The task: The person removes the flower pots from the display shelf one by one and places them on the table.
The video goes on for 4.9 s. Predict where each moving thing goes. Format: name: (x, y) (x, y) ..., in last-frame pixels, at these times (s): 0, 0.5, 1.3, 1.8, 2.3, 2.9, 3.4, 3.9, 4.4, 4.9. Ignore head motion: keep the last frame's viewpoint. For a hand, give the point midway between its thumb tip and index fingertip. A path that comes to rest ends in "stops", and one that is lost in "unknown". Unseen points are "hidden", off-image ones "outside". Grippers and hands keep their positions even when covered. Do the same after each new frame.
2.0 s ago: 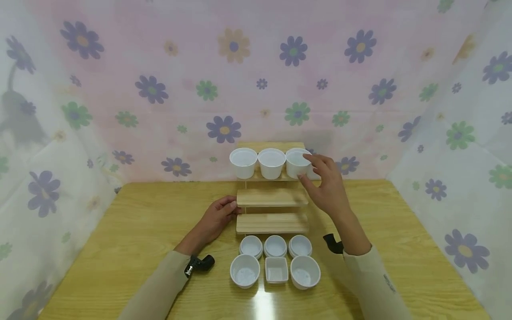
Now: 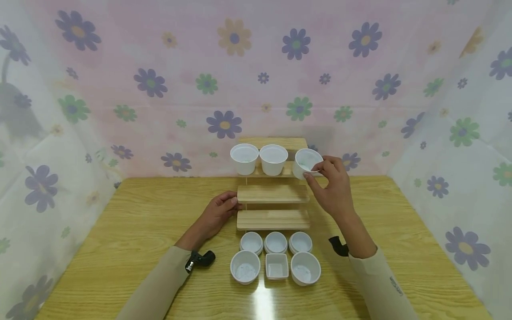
white plastic flower pot: (307, 163) (313, 172) (322, 191) (324, 202) (330, 210) (331, 221) (331, 230) (329, 235) (327, 237) (326, 238)
right hand: (304, 174) (311, 185) (320, 206) (324, 217) (330, 227) (331, 237) (331, 245) (328, 251) (327, 252) (323, 252)

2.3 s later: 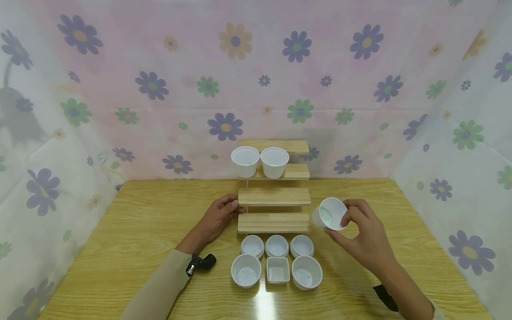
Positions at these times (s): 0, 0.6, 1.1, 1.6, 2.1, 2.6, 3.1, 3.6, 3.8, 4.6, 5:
white plastic flower pot: (332, 213) (332, 224) (333, 233) (331, 239) (329, 240) stops
right hand: (331, 230) (333, 240) (333, 248) (330, 254) (328, 255) (325, 255) (322, 253) (319, 233) (318, 225) (312, 197) (306, 185)

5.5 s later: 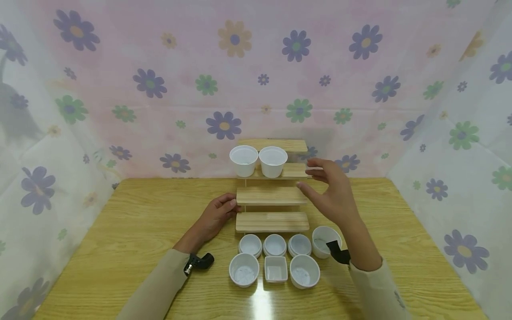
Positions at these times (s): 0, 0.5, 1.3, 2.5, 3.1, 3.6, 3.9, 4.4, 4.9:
white plastic flower pot: (273, 161) (273, 161) (273, 161) (274, 160) (280, 161) (286, 165) (291, 169) (303, 175) (313, 182)
right hand: (298, 173) (290, 168) (275, 162) (270, 159) (276, 161) (281, 166) (285, 170) (297, 177) (307, 183)

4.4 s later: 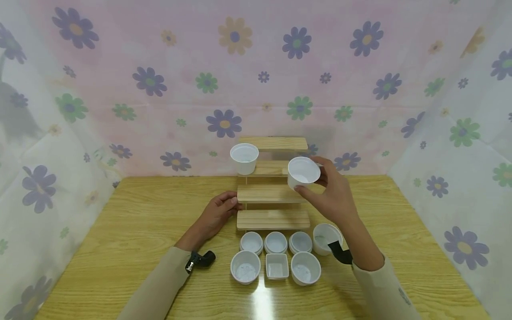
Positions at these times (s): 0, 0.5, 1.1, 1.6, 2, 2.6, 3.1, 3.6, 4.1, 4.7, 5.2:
white plastic flower pot: (303, 173) (313, 180) (323, 189) (331, 197) (341, 202) (349, 212) (353, 220) (356, 228) (354, 232) stops
right hand: (298, 175) (308, 181) (319, 192) (326, 199) (335, 204) (341, 211) (347, 221) (351, 229) (349, 232) stops

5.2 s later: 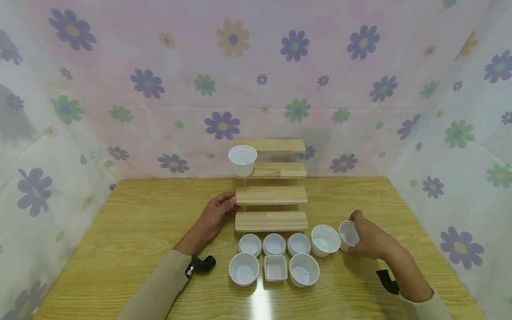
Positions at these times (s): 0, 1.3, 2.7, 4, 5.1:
right hand: (344, 235) (333, 202) (302, 170) (258, 149) (231, 154)

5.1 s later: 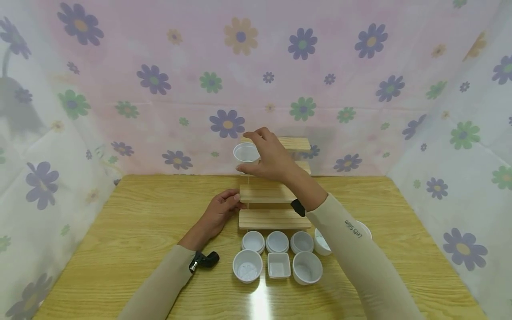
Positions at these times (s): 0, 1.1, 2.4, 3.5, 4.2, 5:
white plastic flower pot: (246, 156) (246, 156) (258, 159) (294, 174) (317, 188) (339, 199)
right hand: (236, 151) (238, 152) (249, 156) (285, 172) (308, 187) (331, 196)

